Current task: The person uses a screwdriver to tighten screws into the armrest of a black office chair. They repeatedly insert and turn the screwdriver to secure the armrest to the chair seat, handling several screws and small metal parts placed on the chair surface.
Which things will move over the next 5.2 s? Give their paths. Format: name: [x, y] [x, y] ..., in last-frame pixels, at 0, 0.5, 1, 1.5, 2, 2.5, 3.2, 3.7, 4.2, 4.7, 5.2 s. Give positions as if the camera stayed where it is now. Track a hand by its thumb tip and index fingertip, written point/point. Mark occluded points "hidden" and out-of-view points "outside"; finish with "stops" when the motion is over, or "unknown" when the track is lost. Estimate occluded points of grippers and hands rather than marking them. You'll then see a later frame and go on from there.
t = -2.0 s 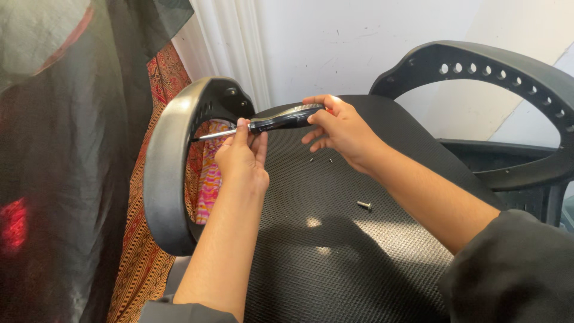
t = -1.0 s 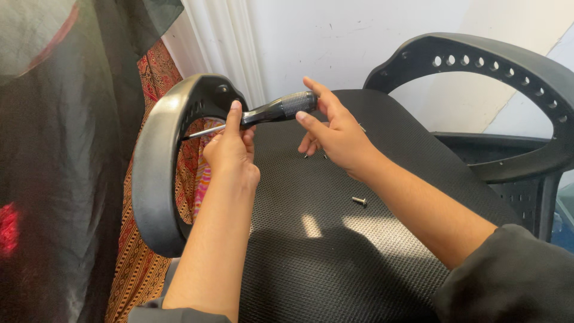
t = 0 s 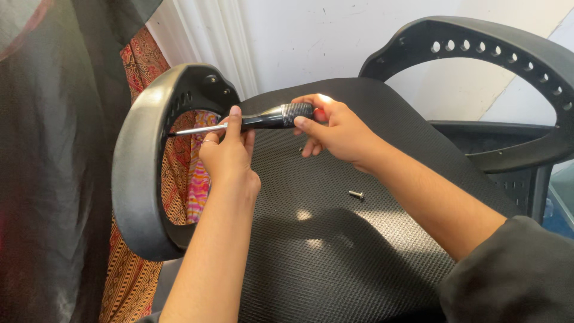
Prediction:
left hand: [234, 110]/[236, 117] [234, 115]/[235, 124] [228, 123]/[236, 120] [227, 121]/[236, 117] [225, 121]/[236, 119] [223, 122]/[241, 122] [219, 123]/[233, 126] [216, 123]/[230, 126] [224, 119]/[241, 118] [230, 116]/[243, 117] [228, 116]/[246, 120]
right hand: [297, 119]/[291, 108] [294, 116]/[297, 113] [298, 104]/[305, 131] [295, 123]/[297, 99] [296, 109]/[298, 111] [299, 100]/[306, 125] [298, 109]/[301, 122] [295, 119]/[293, 96] [294, 104]/[295, 106] [291, 91]/[302, 122] [291, 104]/[295, 115]

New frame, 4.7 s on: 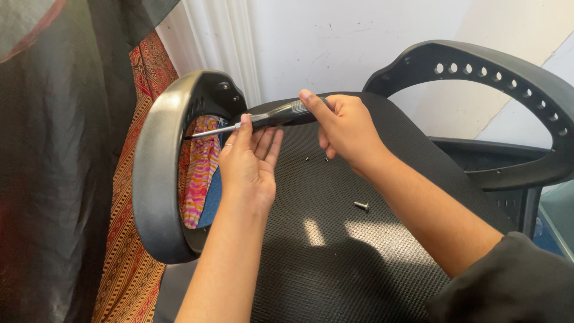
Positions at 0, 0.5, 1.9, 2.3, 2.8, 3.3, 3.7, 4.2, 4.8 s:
black-handled screwdriver: [264, 120] [265, 123] [266, 136] [264, 136] [267, 137] [265, 135] [265, 134] [266, 139] [262, 131]
left hand: [242, 117]/[254, 119] [240, 118]/[257, 122] [245, 128]/[248, 139] [244, 130]/[247, 139] [248, 129]/[251, 135] [246, 128]/[253, 131] [244, 125]/[252, 132] [247, 132]/[254, 136] [240, 127]/[252, 131]
right hand: [304, 97]/[313, 128] [305, 110]/[307, 120] [312, 127]/[305, 125] [313, 117]/[305, 136] [314, 125]/[306, 130] [311, 111]/[312, 143] [316, 126]/[311, 119] [323, 120]/[315, 158] [311, 112]/[311, 141]

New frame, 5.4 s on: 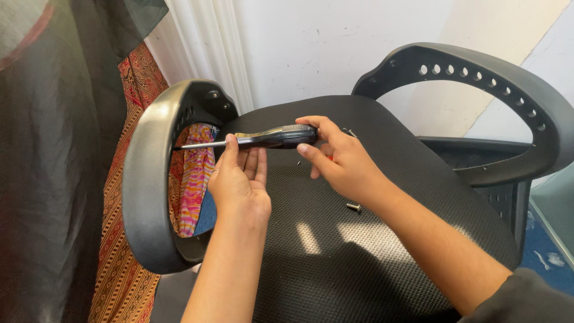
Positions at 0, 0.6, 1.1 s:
right hand: [299, 148]/[298, 124] [307, 149]/[310, 105] [294, 121]/[295, 132]

